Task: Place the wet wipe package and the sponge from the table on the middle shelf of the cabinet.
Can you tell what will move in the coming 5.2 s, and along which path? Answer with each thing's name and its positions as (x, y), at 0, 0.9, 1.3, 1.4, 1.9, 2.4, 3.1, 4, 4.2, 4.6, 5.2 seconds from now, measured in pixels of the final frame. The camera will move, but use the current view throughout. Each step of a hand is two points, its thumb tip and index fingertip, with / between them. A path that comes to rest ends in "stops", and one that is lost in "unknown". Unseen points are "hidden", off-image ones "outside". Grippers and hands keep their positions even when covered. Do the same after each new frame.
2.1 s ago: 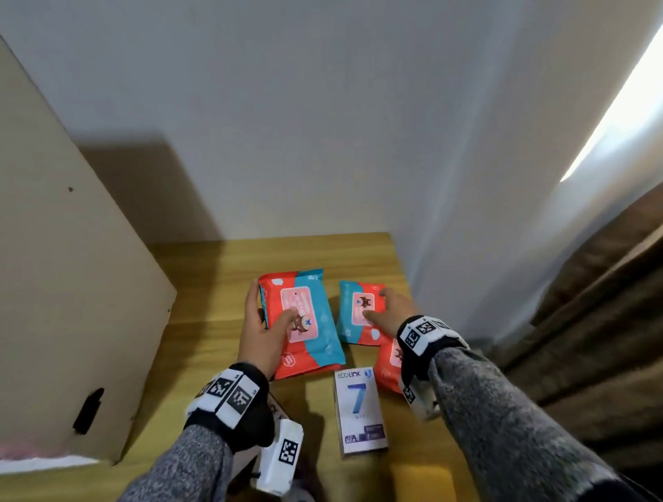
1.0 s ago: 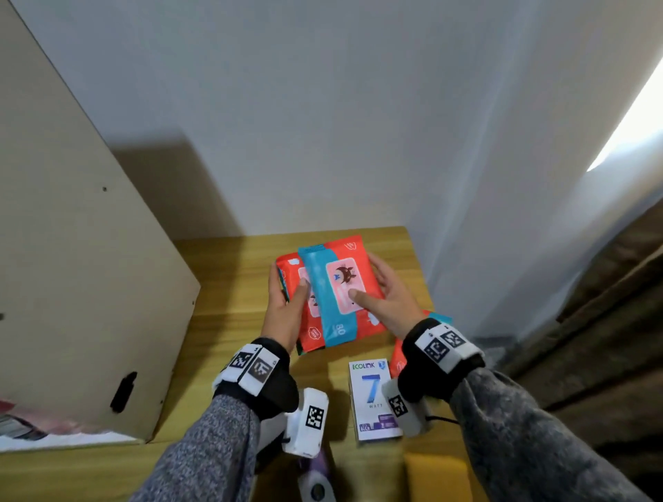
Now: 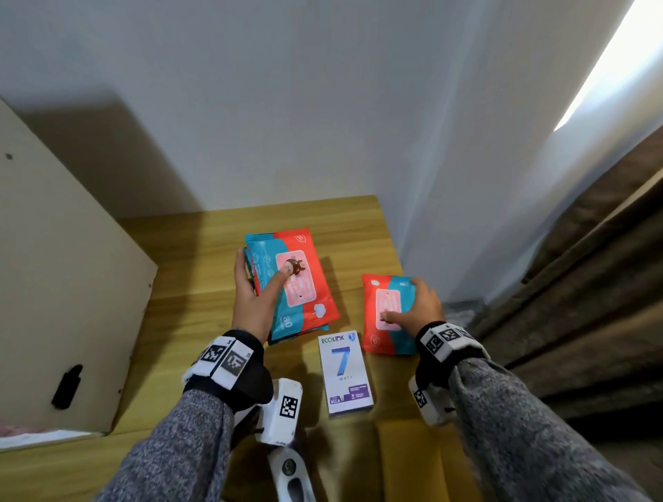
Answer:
stack of red and teal wet wipe packs: (252, 275) (197, 304) (121, 360) (74, 380) outside hidden hidden hidden hidden hidden hidden
red and teal wet wipe pack: (292, 283) (256, 316) (147, 358) (97, 374) hidden hidden hidden hidden hidden hidden hidden
red and teal wet wipe pack: (391, 314) (365, 293) (152, 495) outside outside outside outside outside outside hidden hidden
yellow sponge: (414, 461) (414, 461) (414, 461) (414, 461) (414, 461) (414, 461) (414, 461) (390, 490) (384, 497) outside hidden
left hand: (286, 272)/(246, 251) (246, 302)/(191, 268) (151, 362)/(121, 309) (98, 394)/(92, 330) outside/(59, 443) outside/(158, 495) outside/(231, 426) outside outside outside unknown
right hand: (382, 318)/(408, 285) (374, 274)/(388, 223) (220, 383)/(282, 302) (174, 417)/(247, 325) outside/(165, 485) outside outside (395, 490)/(434, 436) outside/(443, 455) outside unknown

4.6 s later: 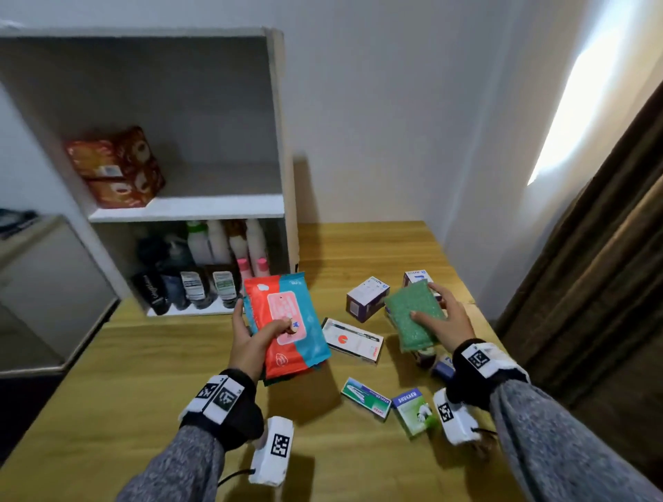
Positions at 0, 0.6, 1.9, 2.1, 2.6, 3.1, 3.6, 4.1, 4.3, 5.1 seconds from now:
stack of red and teal wet wipe packs: hidden hidden (193, 221) (191, 214) (186, 206) (185, 206) (187, 206) (183, 202) (184, 199) (178, 196)
red and teal wet wipe pack: (286, 323) (163, 256) (201, 185) (195, 179) (182, 177) (172, 173) (171, 172) (173, 170) (172, 166) (169, 159)
green sponge: (414, 315) (250, 242) (222, 182) (221, 182) (220, 178) (236, 195) (219, 192) (216, 188) (214, 184) (214, 178)
yellow sponge: (394, 323) hidden hidden hidden hidden (239, 221) (216, 215) (215, 208) (214, 204) (213, 199)
left hand: (287, 325)/(252, 297) (151, 253)/(117, 229) (186, 178)/(182, 179) (181, 173)/(173, 175) (170, 173)/(151, 160) (173, 198)/(175, 192) (183, 228)/(180, 191) (173, 209)/(173, 184) (174, 204)/(175, 179) (171, 207)/(175, 198)
right hand: (408, 315)/(423, 284) (253, 242)/(263, 206) (221, 179)/(240, 155) (221, 179)/(237, 156) (219, 174)/(236, 156) (235, 185)/(257, 182) (213, 205)/(226, 181) (214, 208)/(216, 187) (212, 202)/(213, 184) (219, 199)/(219, 194)

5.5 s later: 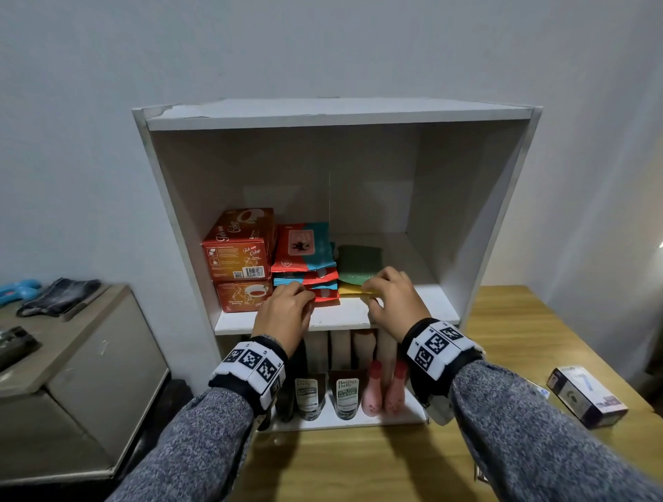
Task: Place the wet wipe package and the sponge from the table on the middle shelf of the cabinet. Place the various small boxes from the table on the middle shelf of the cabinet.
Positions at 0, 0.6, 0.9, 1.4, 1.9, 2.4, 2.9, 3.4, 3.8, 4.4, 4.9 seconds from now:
stack of red and teal wet wipe packs: (319, 292) (305, 293) stops
white and purple 7 watt bulb box: hidden hidden hidden (636, 410) (590, 391) (587, 383) (602, 406) (557, 345) (537, 319) (448, 276) (432, 254)
white and purple bulb box: (587, 396) (587, 396) (587, 396) (587, 396) (557, 396) (559, 389) (550, 445) (456, 324) (442, 302) (425, 311) (428, 296)
left hand: (311, 307)/(312, 298) (312, 301)/(312, 295) (365, 307)/(364, 301) (565, 408)/(553, 392) (550, 422)/(515, 384) (546, 408)/(516, 375) (536, 457)/(510, 413) (462, 331)/(428, 308) (460, 314)/(406, 287) (429, 331)/(405, 291) (420, 304)/(409, 286)
right hand: (372, 298)/(362, 286) (373, 295)/(368, 280) (424, 312)/(417, 298) (660, 407)/(649, 389) (604, 414)/(606, 385) (595, 399)/(593, 372) (617, 431)/(616, 387) (585, 375)/(581, 321) (562, 345)/(560, 295) (445, 301)/(465, 276) (437, 266)/(441, 261)

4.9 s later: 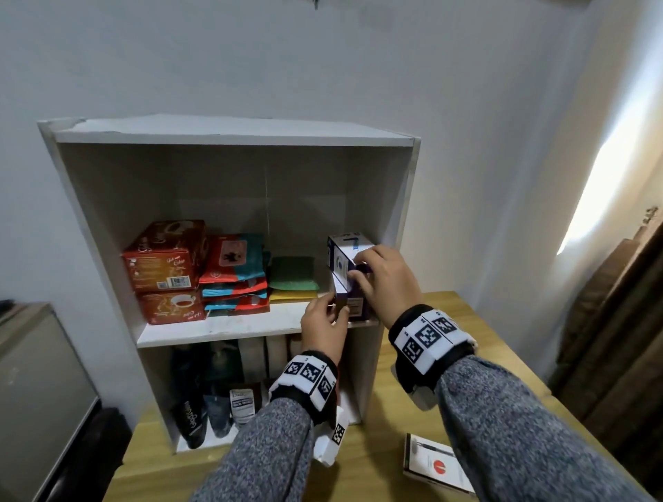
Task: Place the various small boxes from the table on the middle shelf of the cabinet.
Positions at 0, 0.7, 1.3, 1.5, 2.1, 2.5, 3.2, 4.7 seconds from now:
white and purple bulb box: (349, 300) (349, 292) (350, 292) (359, 286) stops
flat white pen box: (440, 465) (440, 465) (440, 465) (440, 465) (440, 465) (450, 470) (423, 467) (337, 317)
long white and purple box: (510, 447) (510, 447) (510, 447) (510, 447) (510, 447) (511, 447) (481, 433) (370, 286)
left hand: (343, 307)/(335, 292) (343, 295)/(340, 291) (342, 296)/(340, 288) (346, 293)/(341, 291) (480, 415)/(472, 402) (472, 493)/(455, 441) (449, 494)/(428, 438) (344, 333)/(333, 306)
right hand: (352, 271)/(356, 267) (346, 253)/(349, 250) (351, 259)/(349, 246) (361, 268)/(360, 252) (570, 414)/(562, 391) (547, 479)/(547, 457) (508, 445)/(494, 421) (392, 296)/(384, 272)

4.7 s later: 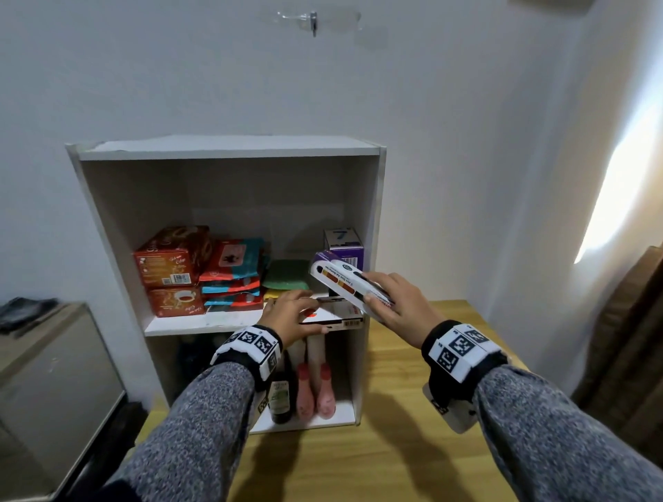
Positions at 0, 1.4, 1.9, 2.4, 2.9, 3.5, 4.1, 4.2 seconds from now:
flat white pen box: (326, 316) (307, 317) (308, 313) (306, 311) (320, 312) stops
long white and purple box: (350, 285) (308, 294) (307, 291) (307, 289) (318, 290) stops
left hand: (327, 329)/(321, 305) (303, 320)/(275, 298) (298, 315)/(275, 296) (297, 312)/(275, 292) (295, 305)/(277, 287) (501, 422)/(487, 406) outside outside
right hand: (365, 293)/(361, 271) (326, 310)/(316, 286) (335, 318)/(320, 285) (337, 315)/(321, 283) (359, 310)/(352, 290) (591, 431)/(583, 412) outside/(573, 487) outside/(574, 489)

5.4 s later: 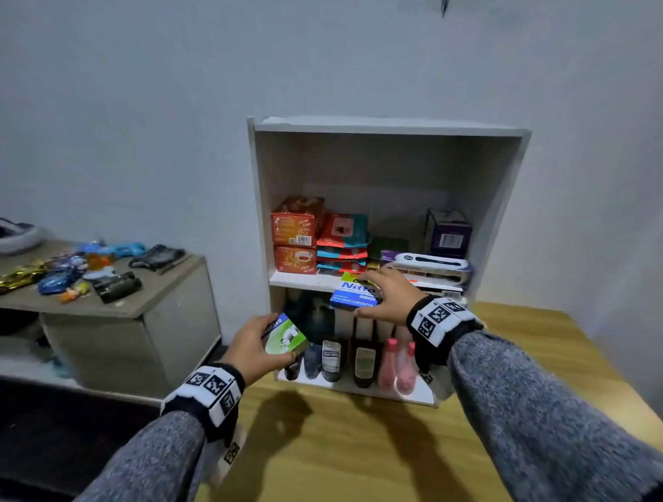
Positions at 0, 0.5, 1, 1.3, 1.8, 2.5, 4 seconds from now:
blue and yellow Nitto box: (355, 292) (337, 282) (338, 274) (350, 275) (348, 282) (350, 281) hidden
green box with blue stripe: (285, 337) (293, 289) (302, 278) (325, 273) (347, 269) (357, 269) hidden
left hand: (294, 358)/(279, 318) (301, 305)/(293, 270) (309, 292)/(302, 259) (327, 285)/(322, 254) (347, 278)/(339, 255) (348, 280)/(344, 269) outside
right hand: (355, 314)/(358, 278) (339, 297)/(342, 277) (341, 289)/(346, 275) (345, 289)/(349, 272) (355, 285)/(359, 270) (363, 283)/(364, 268) outside

